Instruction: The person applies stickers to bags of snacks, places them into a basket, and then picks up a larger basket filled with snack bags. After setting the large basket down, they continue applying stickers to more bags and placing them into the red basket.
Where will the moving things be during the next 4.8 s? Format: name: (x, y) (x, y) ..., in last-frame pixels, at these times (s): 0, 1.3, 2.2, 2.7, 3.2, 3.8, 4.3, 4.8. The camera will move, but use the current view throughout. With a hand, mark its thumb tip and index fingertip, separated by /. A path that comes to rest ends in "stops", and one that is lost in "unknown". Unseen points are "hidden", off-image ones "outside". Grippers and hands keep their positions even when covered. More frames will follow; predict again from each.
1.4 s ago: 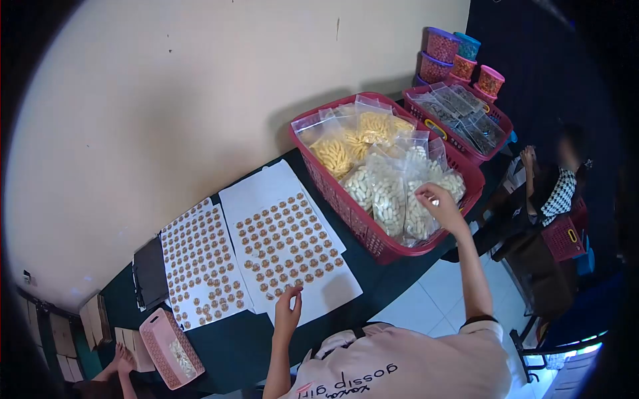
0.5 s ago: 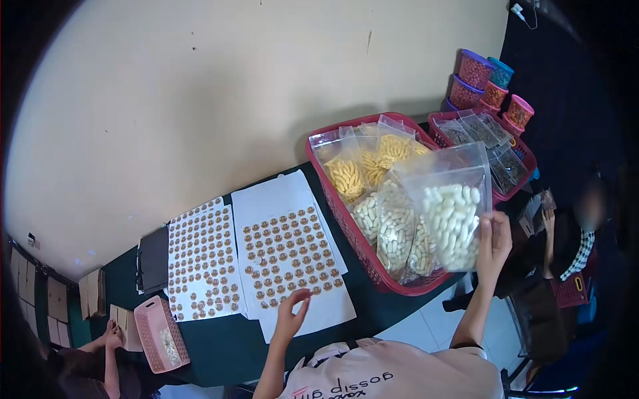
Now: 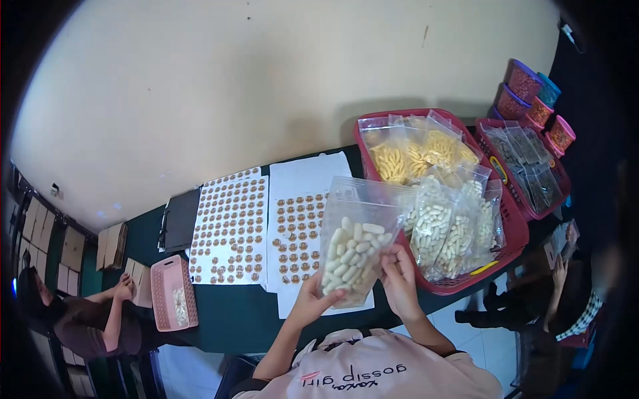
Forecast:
clear zip bag of white snacks: (356, 244) (333, 266) (330, 264) (316, 255) (321, 249) (296, 263) (298, 278) (227, 285)
left hand: (343, 291)/(341, 269) (335, 290)/(343, 287) (325, 294)/(326, 278) (311, 299)/(327, 282) (316, 302)/(333, 295) (306, 285)/(308, 275) (295, 287)/(296, 279) (216, 297)/(227, 283)
right hand: (387, 260)/(387, 251) (343, 294)/(365, 262) (348, 290)/(350, 268) (350, 282)/(345, 272) (347, 289)/(350, 275) (335, 307)/(335, 278) (322, 306)/(319, 294) (365, 275)/(367, 269)

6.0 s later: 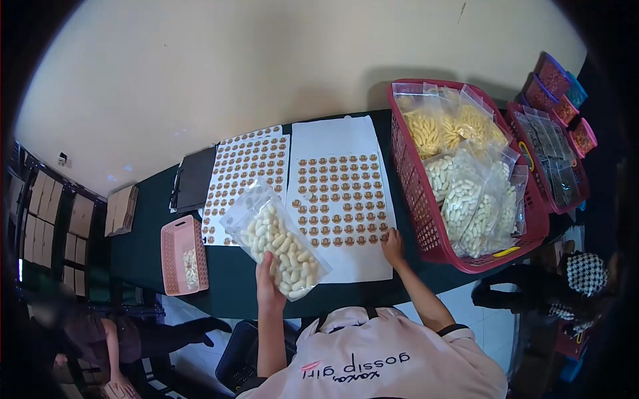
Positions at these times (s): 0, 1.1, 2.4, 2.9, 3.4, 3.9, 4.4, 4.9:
clear zip bag of white snacks: (276, 242) (276, 247) (331, 249) (345, 237) (351, 233) (346, 233) (343, 230) (351, 232)
round brown sticker: (384, 237) (382, 239) (347, 250) (374, 278) (352, 265) (334, 266) (318, 277) (305, 335)
left hand: (267, 255)/(274, 244) (269, 259)/(272, 250) (333, 268)/(328, 252) (348, 265)/(344, 242) (351, 250)/(353, 238) (351, 253)/(353, 239) (351, 253)/(351, 240) (357, 258)/(355, 242)
right hand: (382, 241)/(388, 233) (382, 239)/(384, 238) (379, 252)/(382, 246) (387, 270)/(387, 263) (373, 246)/(373, 236) (364, 247)/(371, 236) (362, 243)/(374, 240) (367, 242)/(388, 215)

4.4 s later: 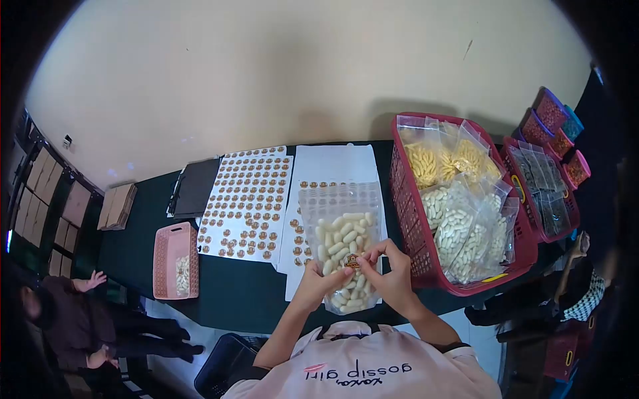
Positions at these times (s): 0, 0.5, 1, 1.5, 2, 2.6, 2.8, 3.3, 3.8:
clear zip bag of white snacks: (343, 247) (350, 251) (360, 251) (358, 247) (361, 251) (366, 258) (371, 260) (373, 259) (363, 256)
round brown sticker: (351, 261) (356, 263) (361, 265) (359, 262) (361, 265) (366, 272) (371, 275) (374, 273) (366, 272)
left hand: (350, 270)/(350, 259) (354, 275)/(353, 261) (355, 262)/(351, 251) (350, 260)/(344, 251) (356, 264)/(351, 253) (361, 270)/(353, 261) (368, 283)/(356, 263) (371, 279)/(358, 260) (359, 270)/(352, 258)
right hand: (361, 261)/(373, 258) (365, 261)/(385, 238) (371, 260)/(375, 247) (363, 268)/(379, 242) (373, 270)/(384, 251) (372, 277)/(384, 259) (376, 277)/(391, 261) (381, 269)/(392, 259) (376, 266)/(385, 259)

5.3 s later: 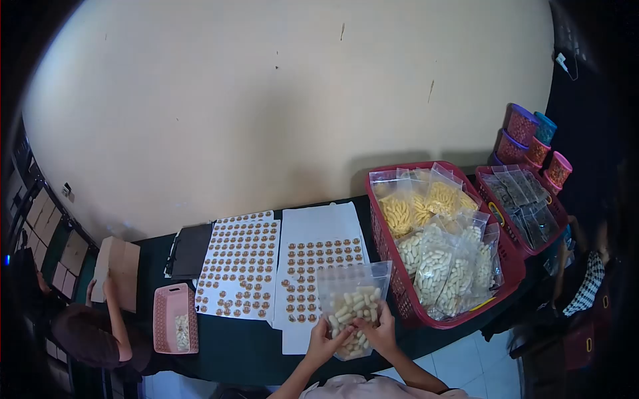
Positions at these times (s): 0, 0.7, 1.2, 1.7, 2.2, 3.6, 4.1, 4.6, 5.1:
clear zip bag of white snacks: (353, 307) (345, 309) (340, 309) (345, 316) (335, 307) (346, 322) (344, 344) (327, 339) (277, 319)
left hand: (352, 330)/(343, 316) (341, 321)/(332, 309) (304, 295)/(305, 293) (340, 313)/(339, 306) (326, 298)/(326, 295) (339, 323)/(341, 315) (341, 338)/(342, 333) (311, 328)/(314, 326) (244, 307)/(248, 308)
right hand: (355, 320)/(367, 302) (349, 330)/(358, 302) (348, 327)/(357, 301) (350, 314)/(357, 310) (341, 312)/(348, 306) (351, 329)/(357, 318) (349, 340)/(354, 335) (348, 348)/(355, 345) (381, 342)/(380, 347)

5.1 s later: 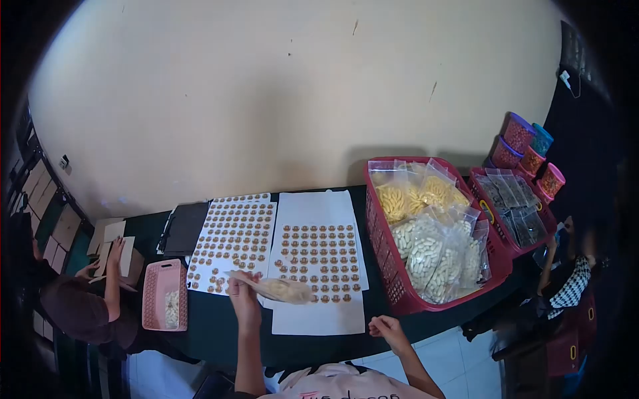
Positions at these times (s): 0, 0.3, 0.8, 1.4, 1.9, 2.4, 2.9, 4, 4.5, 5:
clear zip bag of white snacks: (275, 289) (314, 313) (279, 270) (158, 304) (165, 305) stops
round brown sticker: hidden (327, 312) (279, 280) (156, 300) hidden hidden hidden hidden hidden hidden
clear zip bag of white snacks: (424, 254) (424, 254) (424, 254) (424, 254) (424, 254) (424, 254) (424, 254) (424, 254) (427, 256) (433, 233)
left hand: (243, 276)/(246, 278) (289, 280)/(296, 278) (277, 303)/(270, 286) (157, 313)/(144, 309) (167, 315)/(165, 315) (249, 308)/(250, 304) (294, 297)/(297, 297) (315, 307)/(318, 306) (336, 308)/(338, 305) (341, 308)/(342, 302)
right hand: (373, 322)/(371, 327) (358, 316)/(335, 320) (293, 313)/(299, 294) (280, 296)/(279, 291) (280, 312)/(283, 305) (289, 292)/(288, 299) (364, 309)/(363, 313) (414, 256)/(417, 235) (417, 257)/(434, 229) (435, 235)/(456, 212)

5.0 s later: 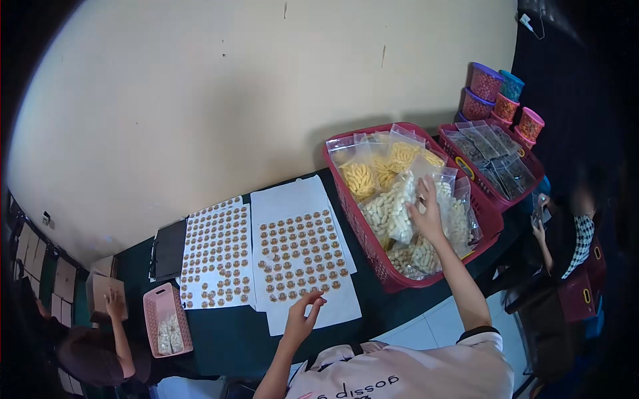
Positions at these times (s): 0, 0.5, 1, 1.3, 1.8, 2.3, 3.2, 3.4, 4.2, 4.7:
clear zip bag of white snacks: (403, 204) (343, 254) (290, 283) (287, 291) (289, 279) (282, 280) (289, 265) (291, 266) (283, 261) (288, 263)
left hand: (320, 301)/(321, 295) (341, 304)/(322, 264) (290, 303)/(290, 280) (270, 284)/(278, 279) (273, 289)/(284, 282) (284, 294)/(290, 289) (302, 295)/(307, 290) (300, 293)/(307, 290) (304, 287)/(312, 284) (294, 285)/(310, 289)
right hand: (406, 206)/(425, 176) (349, 273)/(364, 230) (318, 314)/(314, 288) (308, 320)/(307, 309) (313, 312)/(311, 304) (310, 307)/(310, 299) (321, 291)/(319, 284) (324, 293)/(320, 289) (312, 294)/(312, 299) (312, 297)/(310, 304)

